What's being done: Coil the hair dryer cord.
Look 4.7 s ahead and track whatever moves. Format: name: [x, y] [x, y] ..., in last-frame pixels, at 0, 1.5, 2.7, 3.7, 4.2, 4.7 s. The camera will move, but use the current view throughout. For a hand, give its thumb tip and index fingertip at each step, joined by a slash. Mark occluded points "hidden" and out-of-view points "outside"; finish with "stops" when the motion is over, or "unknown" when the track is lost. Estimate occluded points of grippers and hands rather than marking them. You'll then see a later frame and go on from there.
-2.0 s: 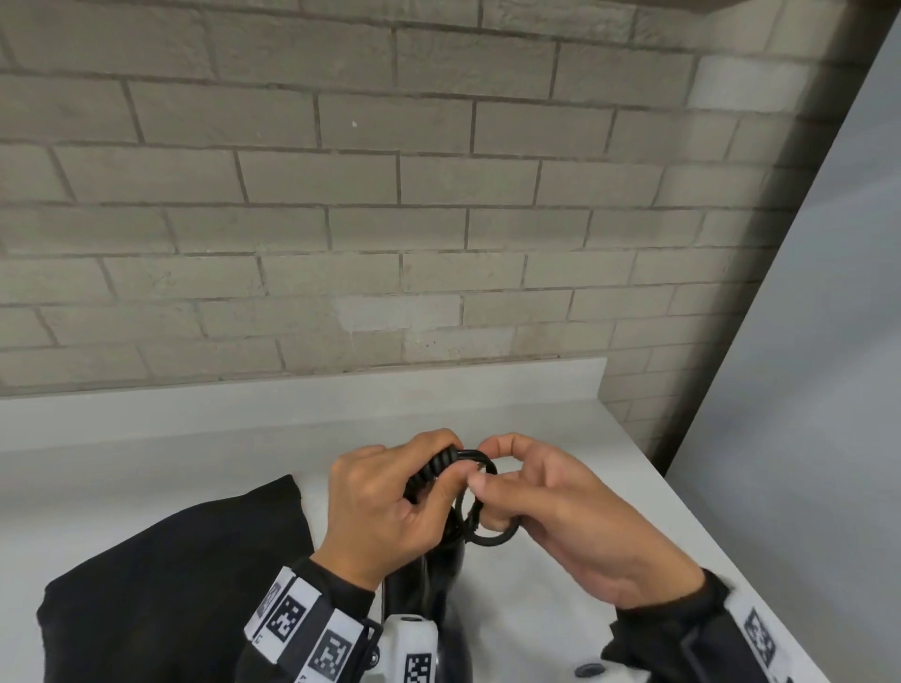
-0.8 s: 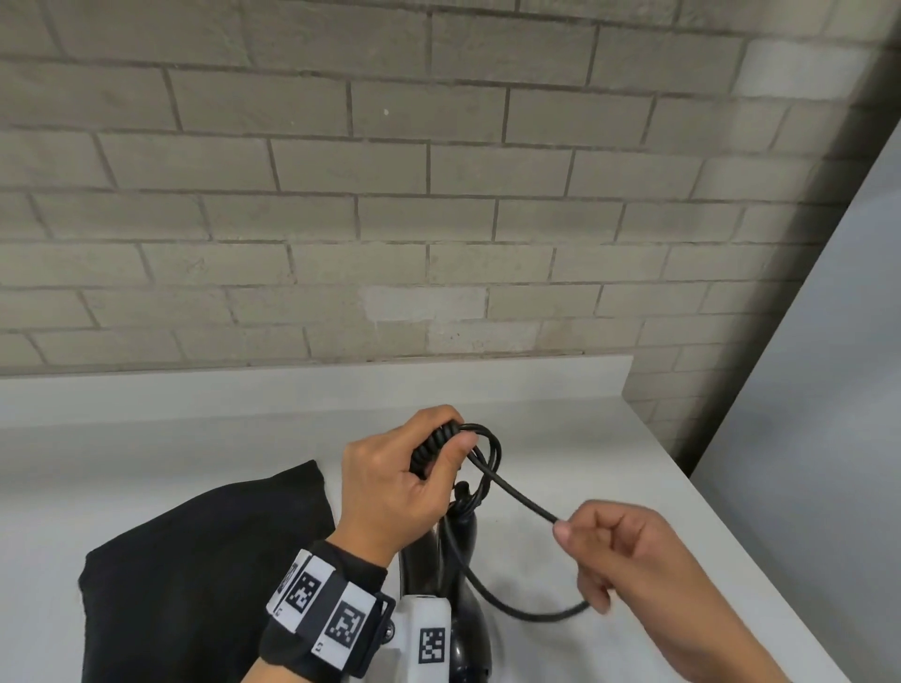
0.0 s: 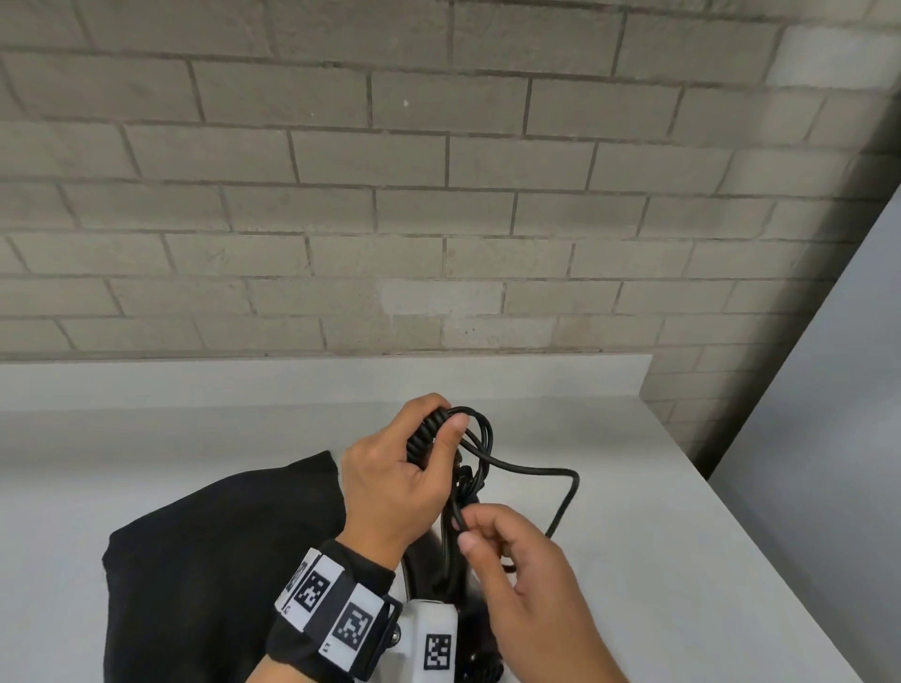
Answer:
black hair dryer with cord: [443, 570] [456, 575] [448, 550] [448, 557] [453, 552] [442, 539]
left hand: [460, 416]/[450, 410] [481, 444]/[482, 439] [456, 434]/[448, 414] [454, 423]/[450, 419] [473, 435]/[465, 414] [454, 411]/[452, 405]
right hand: [460, 541]/[448, 535] [515, 427]/[518, 433] [455, 473]/[444, 458] [449, 474]/[478, 426] [471, 463]/[494, 421] [461, 503]/[486, 437]

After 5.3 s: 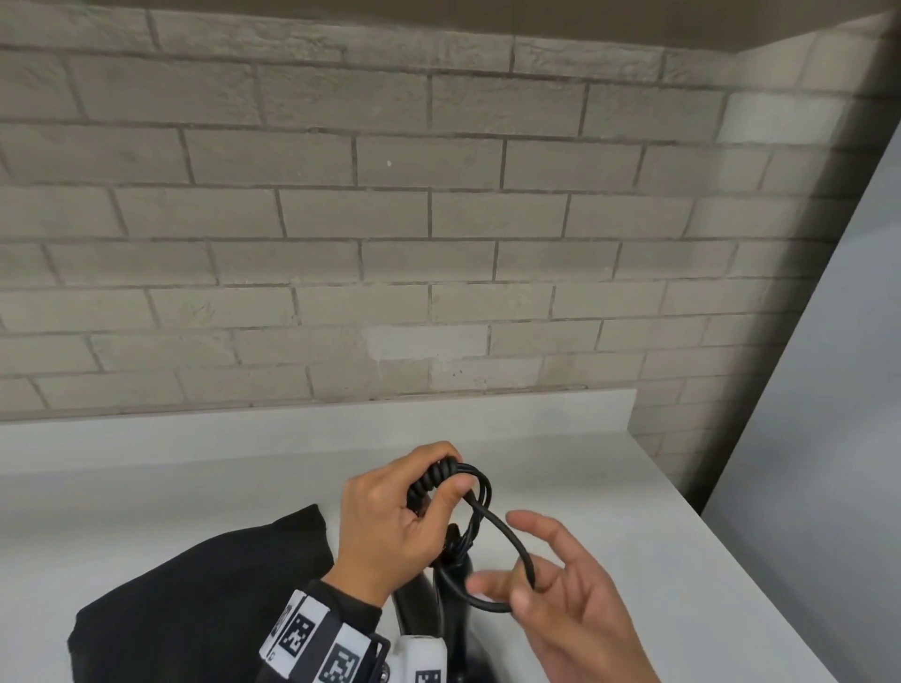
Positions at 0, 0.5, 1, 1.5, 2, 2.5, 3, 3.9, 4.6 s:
black hair dryer with cord: [450, 613] [454, 599] [439, 609] [460, 603] [440, 613] [445, 627] [447, 634] [456, 642] [450, 652]
left hand: [468, 469]/[460, 464] [462, 468]/[452, 462] [455, 468]/[447, 460] [463, 471]/[456, 468] [426, 462]/[421, 464] [459, 529]/[452, 482] [459, 527]/[462, 494] [465, 527]/[468, 489] [465, 544]/[452, 502]
right hand: [509, 616]/[501, 519] [515, 552]/[551, 517] [453, 597]/[449, 573] [483, 586]/[469, 571] [499, 571]/[484, 573] [686, 423]/[666, 435] [639, 399]/[616, 390] [543, 449]/[513, 455] [492, 530]/[472, 543]

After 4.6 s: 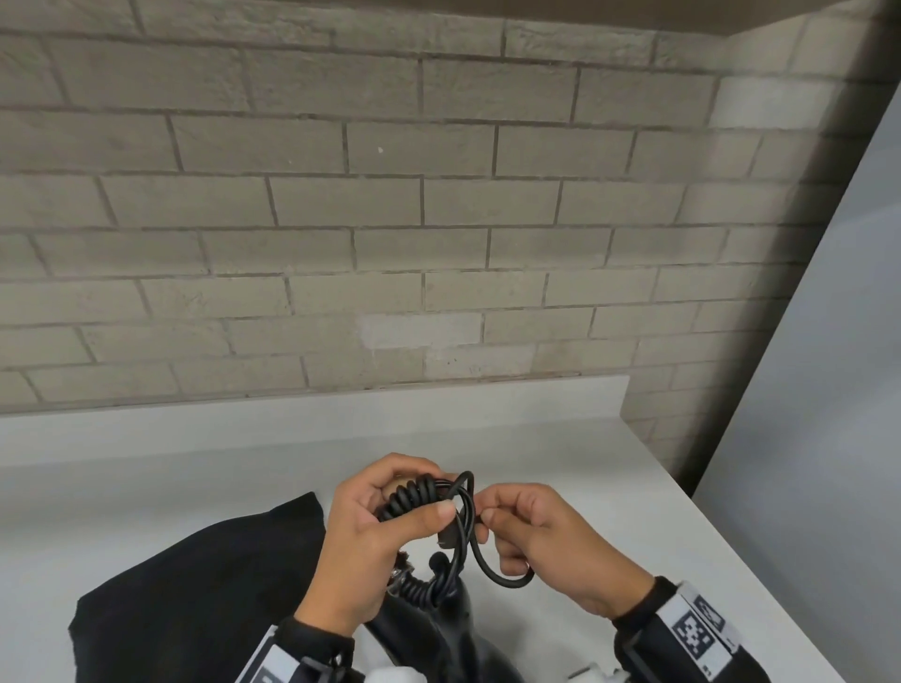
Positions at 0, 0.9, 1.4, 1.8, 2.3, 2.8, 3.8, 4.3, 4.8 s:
black hair dryer with cord: [445, 627] [454, 642] [450, 635] [451, 638] [466, 648] [449, 640] [459, 647] [457, 651] [445, 620]
left hand: [459, 523]/[446, 483] [463, 495]/[446, 475] [447, 488]/[459, 444] [450, 501]/[445, 497] [477, 485]/[469, 480] [466, 478]/[458, 495] [457, 506]/[452, 493] [462, 506]/[452, 488] [443, 486]/[432, 478]
right hand: [486, 511]/[466, 523] [431, 591]/[442, 531] [465, 568]/[441, 542] [532, 581]/[498, 530] [586, 465]/[531, 440] [650, 453]/[568, 435] [570, 598]/[533, 590] [450, 586]/[466, 573] [515, 638]/[495, 602]

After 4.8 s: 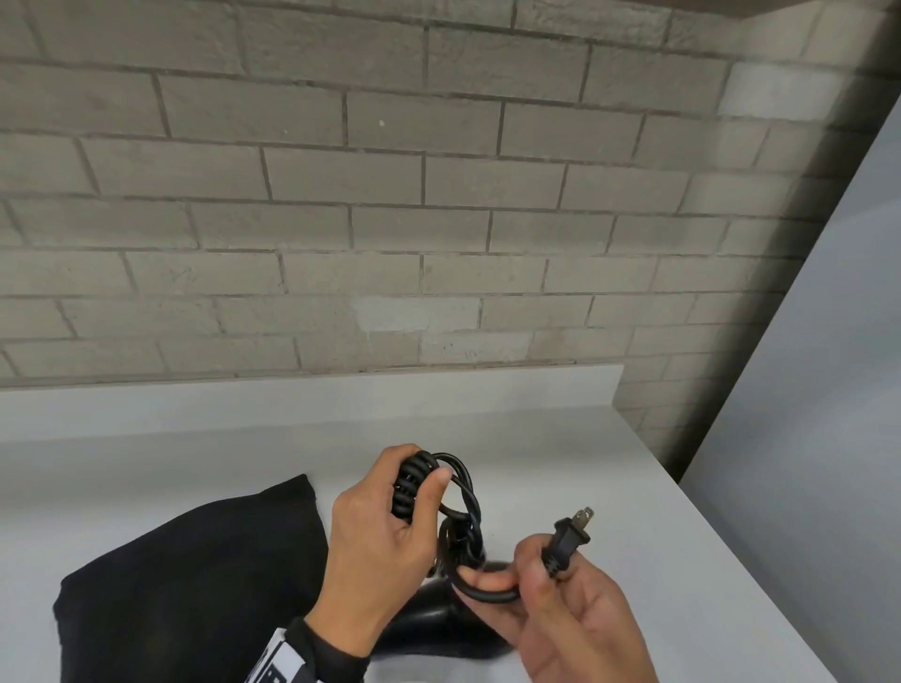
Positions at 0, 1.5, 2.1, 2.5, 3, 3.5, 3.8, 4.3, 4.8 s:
black hair dryer with cord: [448, 606] [484, 626] [482, 643] [491, 656] [473, 649] [487, 645] [480, 646] [476, 647] [497, 645]
left hand: [446, 472]/[433, 462] [464, 471]/[455, 457] [481, 506]/[478, 501] [505, 545]/[490, 528] [466, 519]/[460, 509] [503, 515]/[487, 503] [484, 506]/[473, 499] [491, 504]/[478, 490] [486, 501]/[470, 488]
right hand: [526, 626]/[499, 588] [619, 443]/[596, 467] [802, 257]/[798, 300] [665, 230]/[701, 253] [655, 402]/[632, 385] [523, 508]/[521, 501] [483, 528]/[465, 507] [470, 583]/[489, 532] [523, 516]/[529, 506]

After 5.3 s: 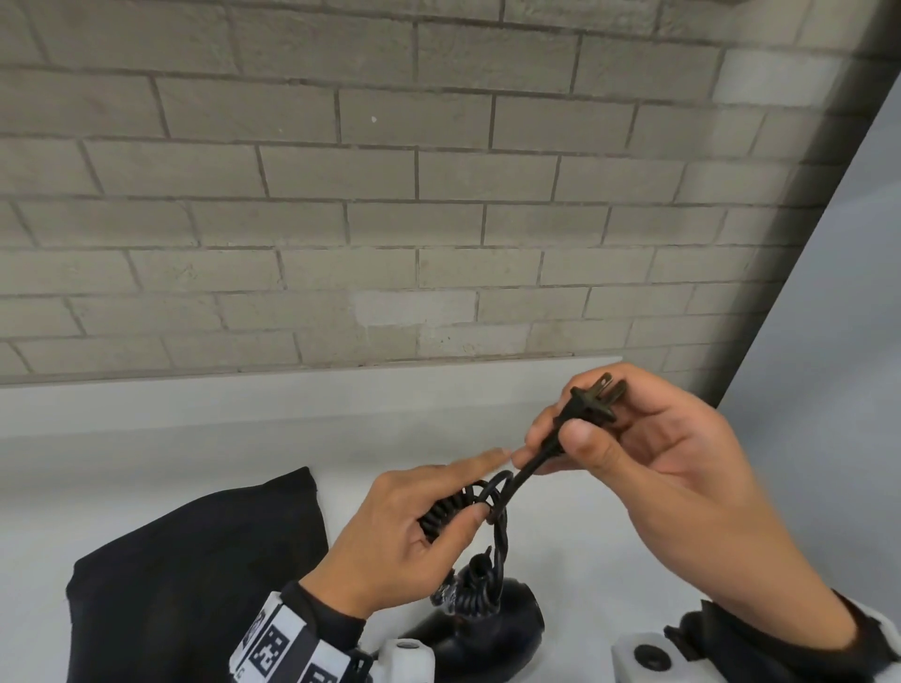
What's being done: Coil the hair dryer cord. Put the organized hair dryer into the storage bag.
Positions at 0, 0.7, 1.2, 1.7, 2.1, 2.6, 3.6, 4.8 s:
black hair dryer with cord: [481, 624] [492, 650] [498, 635] [496, 652] [493, 646] [488, 654] [482, 657] [508, 666]
left hand: [483, 503]/[506, 441] [496, 546]/[502, 509] [510, 548]/[478, 501] [516, 553]/[487, 521] [504, 535]/[491, 502] [502, 530]/[494, 503] [510, 523]/[513, 478] [553, 573]/[549, 539]
right hand: [576, 427]/[561, 421] [604, 378]/[580, 375] [634, 371]/[607, 366] [588, 345]/[599, 315] [527, 466]/[497, 473] [483, 550]/[456, 540] [481, 659]/[469, 574] [532, 557]/[508, 581]

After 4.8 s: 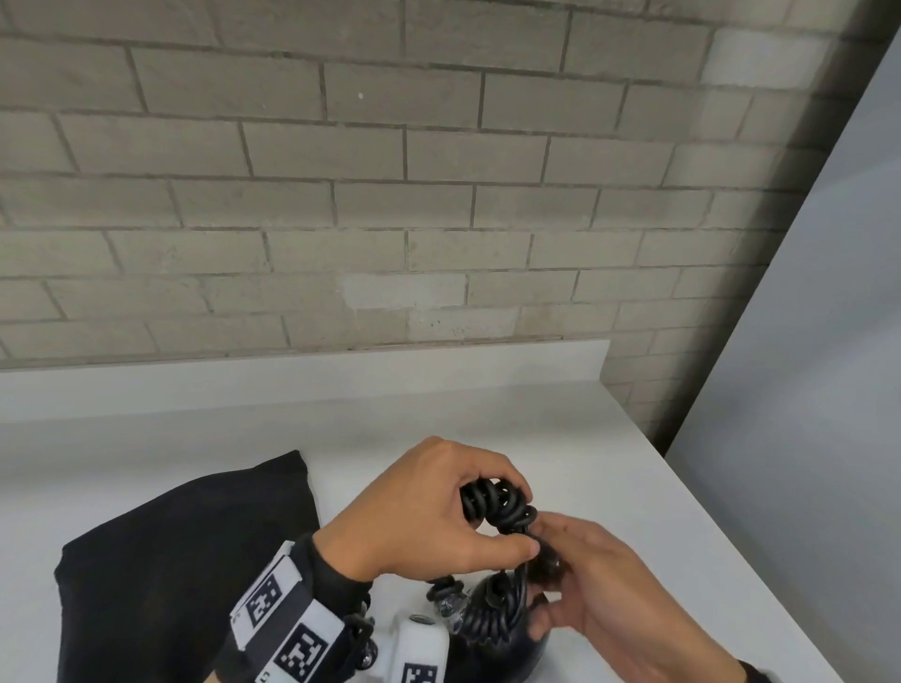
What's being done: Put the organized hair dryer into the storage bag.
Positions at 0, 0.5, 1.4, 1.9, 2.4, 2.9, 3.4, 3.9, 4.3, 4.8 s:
black hair dryer with cord: [496, 631] [491, 642] [488, 528] [478, 516] [473, 512] [497, 502] [520, 477] [487, 489] [452, 534] [492, 595]
black drawstring storage bag: [177, 570] [177, 570] [177, 570] [177, 570] [201, 583] [216, 585] [252, 543] [279, 529] [281, 534] [338, 512]
left hand: [539, 542]/[536, 510] [559, 520]/[544, 448] [509, 608]/[554, 616] outside/[531, 672] outside [283, 665]/[297, 653] [365, 496]/[366, 508] [401, 449]/[399, 470] [425, 440]/[430, 452] [489, 497]/[499, 484]
right hand: [520, 529]/[496, 552] [510, 636]/[502, 590] [594, 541]/[511, 545] [495, 609]/[486, 631] [500, 583]/[482, 603] [523, 594]/[503, 624] [560, 627]/[534, 614] [538, 631]/[521, 621] [497, 657]/[514, 673] [479, 604]/[491, 653]

